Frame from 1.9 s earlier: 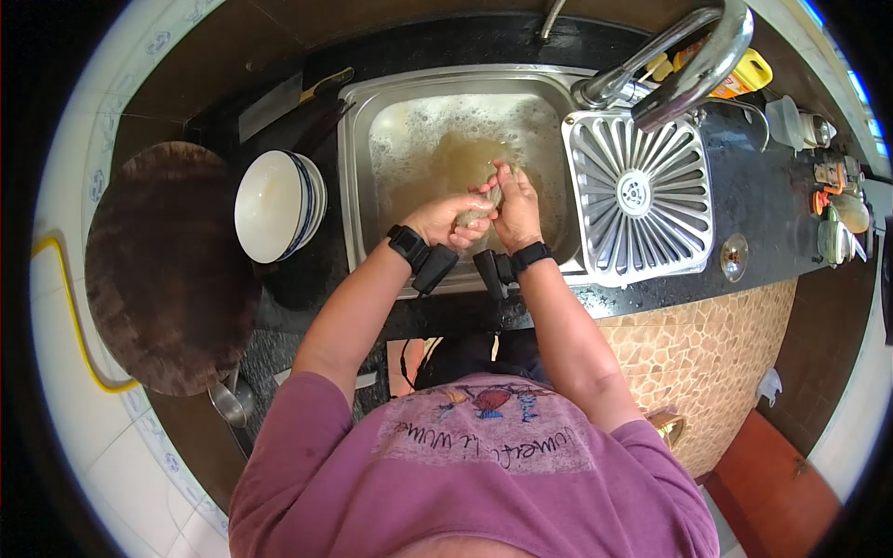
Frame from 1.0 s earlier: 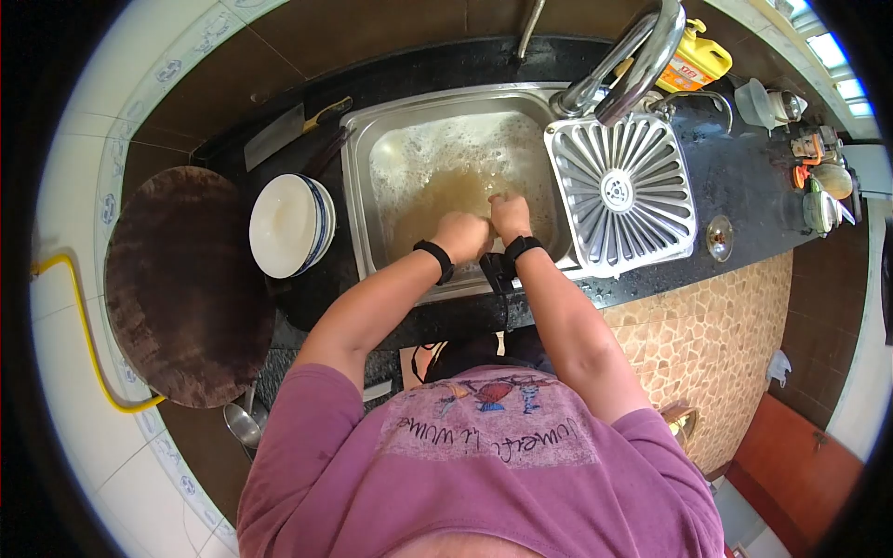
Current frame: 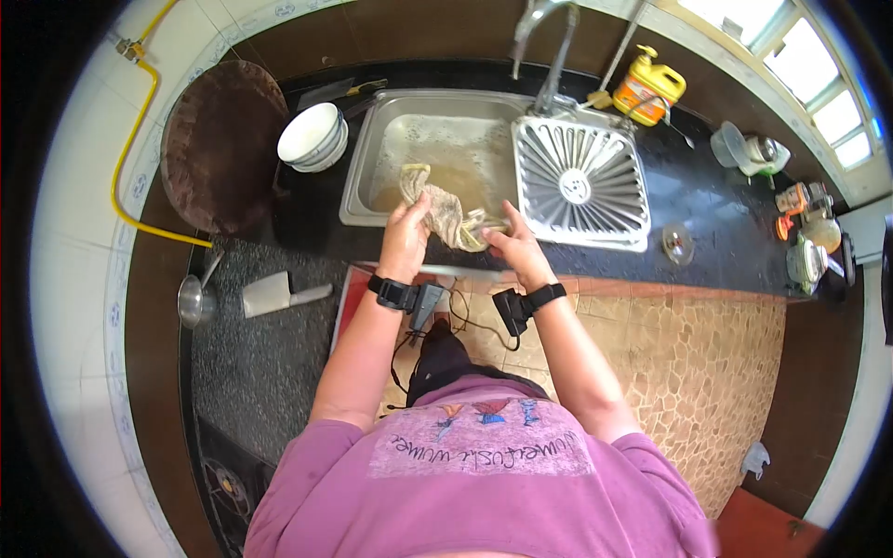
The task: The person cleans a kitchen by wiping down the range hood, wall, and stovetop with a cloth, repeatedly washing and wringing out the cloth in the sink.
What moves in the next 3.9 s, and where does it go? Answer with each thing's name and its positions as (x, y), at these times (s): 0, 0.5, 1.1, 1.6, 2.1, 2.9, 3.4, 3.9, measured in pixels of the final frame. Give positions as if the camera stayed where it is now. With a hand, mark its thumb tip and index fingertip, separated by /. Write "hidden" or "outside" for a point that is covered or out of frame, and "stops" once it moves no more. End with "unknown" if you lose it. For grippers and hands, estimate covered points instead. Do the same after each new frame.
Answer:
beige cleaning cloth: (446, 213) (481, 396) outside outside outside hidden outside hidden
left hand: (424, 190)/(435, 185) (461, 395)/(459, 372) outside outside outside outside outside outside
right hand: (487, 231)/(502, 205) (497, 360)/(486, 353) outside outside outside unknown

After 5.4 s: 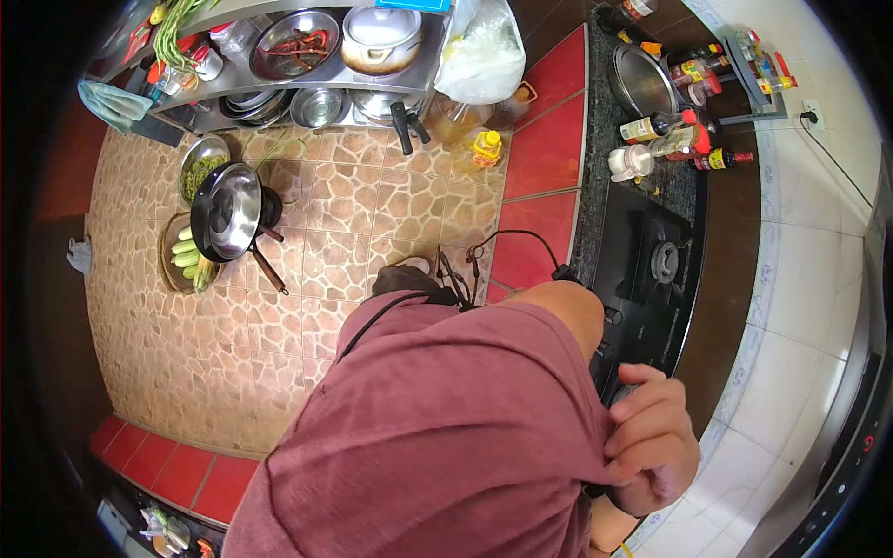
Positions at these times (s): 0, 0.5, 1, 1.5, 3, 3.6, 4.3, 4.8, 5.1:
beige cleaning cloth: hidden (589, 342) (665, 359) (624, 341) (800, 442) (819, 467) (820, 456) (840, 431) (835, 426)
left hand: (549, 346)/(553, 340) (599, 320)/(598, 309) (644, 379)/(666, 375) (630, 341)/(626, 333) (608, 215)/(609, 212) (578, 161)/(581, 168) (679, 244)/(670, 246) (682, 262)/(677, 266) (691, 250)/(687, 256)
right hand: (612, 474)/(610, 457) (680, 383)/(688, 367) (648, 381)/(652, 364) (619, 350)/(622, 348) (808, 441)/(811, 443) (814, 459)/(830, 465) (818, 452)/(832, 453) (841, 418)/(850, 427) (829, 425)/(845, 426)

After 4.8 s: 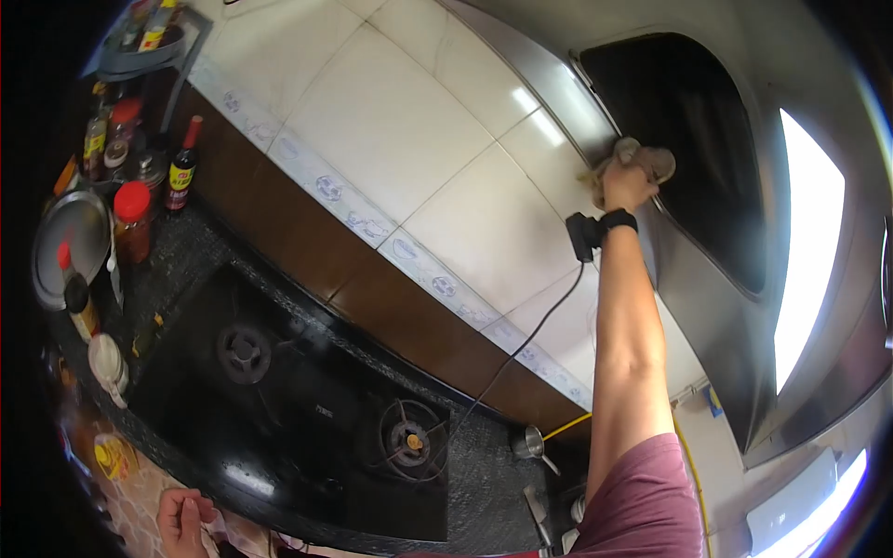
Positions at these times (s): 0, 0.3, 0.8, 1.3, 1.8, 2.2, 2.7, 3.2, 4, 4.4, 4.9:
beige cleaning cloth: (635, 165) (623, 172) (625, 162) (627, 158) (692, 178) (706, 114) (690, 176) (711, 200) (704, 203) (699, 191) (683, 147)
left hand: (191, 505)/(200, 497) (174, 470)/(186, 466) (168, 472)/(177, 467) (164, 486)/(173, 480) (186, 472)/(196, 471) (213, 458)/(221, 457) (197, 484)/(206, 481) (177, 501)/(187, 498) (166, 503)/(174, 505) (175, 494)/(183, 496) (184, 461)/(190, 461)
right hand: (618, 155)/(643, 144) (612, 182)/(637, 154) (604, 169)/(629, 144) (612, 160)/(638, 139) (720, 156)/(719, 164) (713, 106)/(733, 106) (684, 170)/(712, 138) (718, 197)/(727, 174) (690, 194)/(696, 191) (677, 163)/(685, 159) (656, 114)/(663, 109)

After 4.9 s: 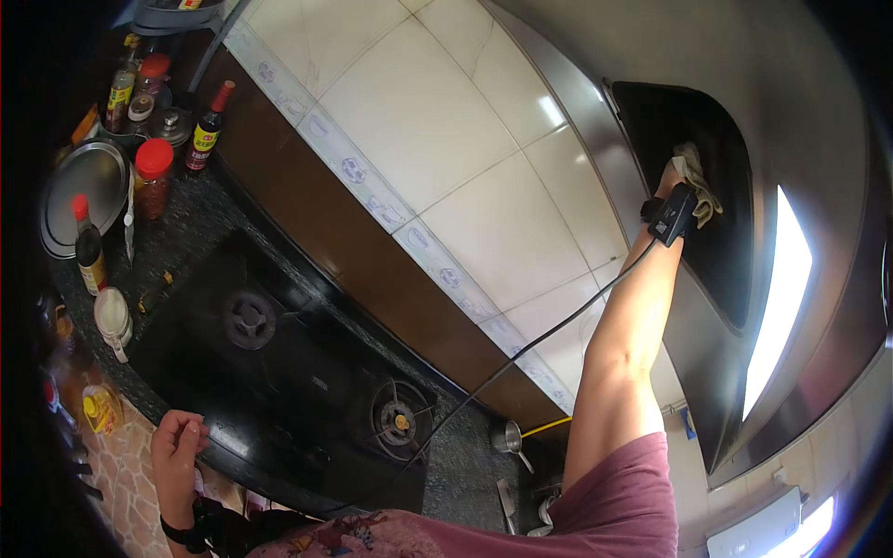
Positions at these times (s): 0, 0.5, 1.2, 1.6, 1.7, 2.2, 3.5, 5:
beige cleaning cloth: (695, 181) (693, 146) (683, 134) (692, 163) (674, 143) (548, 117) (565, 308) (480, 344)
left hand: (191, 421)/(196, 421) (181, 434)/(188, 437) (170, 452)/(177, 454) (151, 440)/(156, 441) (146, 439)/(151, 440) (137, 444)/(143, 449) (217, 436)/(219, 439) (252, 434)/(252, 436)
right hand: (675, 147)/(682, 143) (671, 122)/(680, 117) (680, 124)/(689, 120) (682, 133)/(680, 121) (674, 135)/(664, 123) (562, 116)/(562, 105) (554, 294)/(560, 293) (471, 349)/(479, 343)

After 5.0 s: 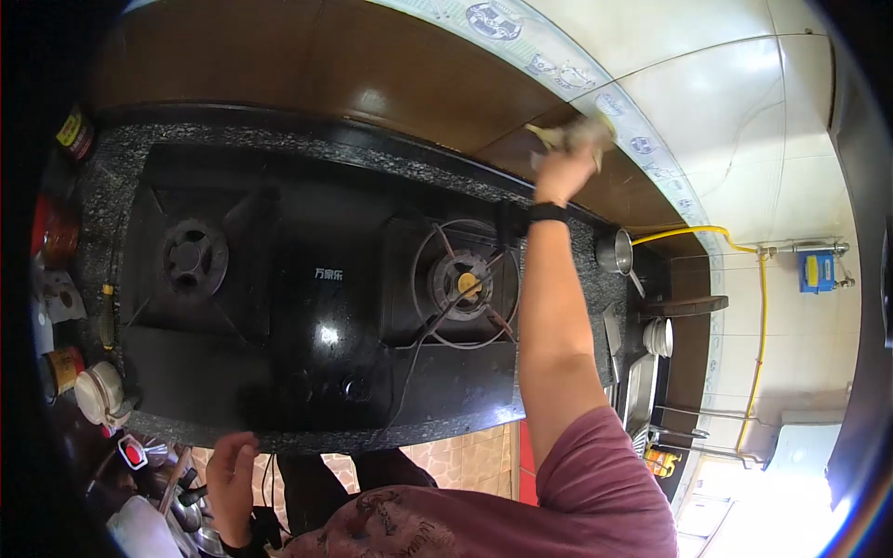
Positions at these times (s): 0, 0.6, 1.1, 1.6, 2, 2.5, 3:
beige cleaning cloth: (576, 137) (546, 167) (394, 118) (325, 104) (374, 110) (563, 284) (450, 364)
left hand: (243, 446)/(247, 441) (246, 444)/(248, 436) (202, 470)/(205, 464) (164, 486)/(169, 480) (183, 473)/(187, 467) (233, 468)/(235, 456) (217, 475)/(217, 463)
right hand: (562, 146)/(573, 134) (500, 153)/(518, 161) (344, 123)/(366, 119) (330, 88)/(330, 88) (400, 86)/(387, 94) (618, 286)/(593, 247) (428, 378)/(448, 355)

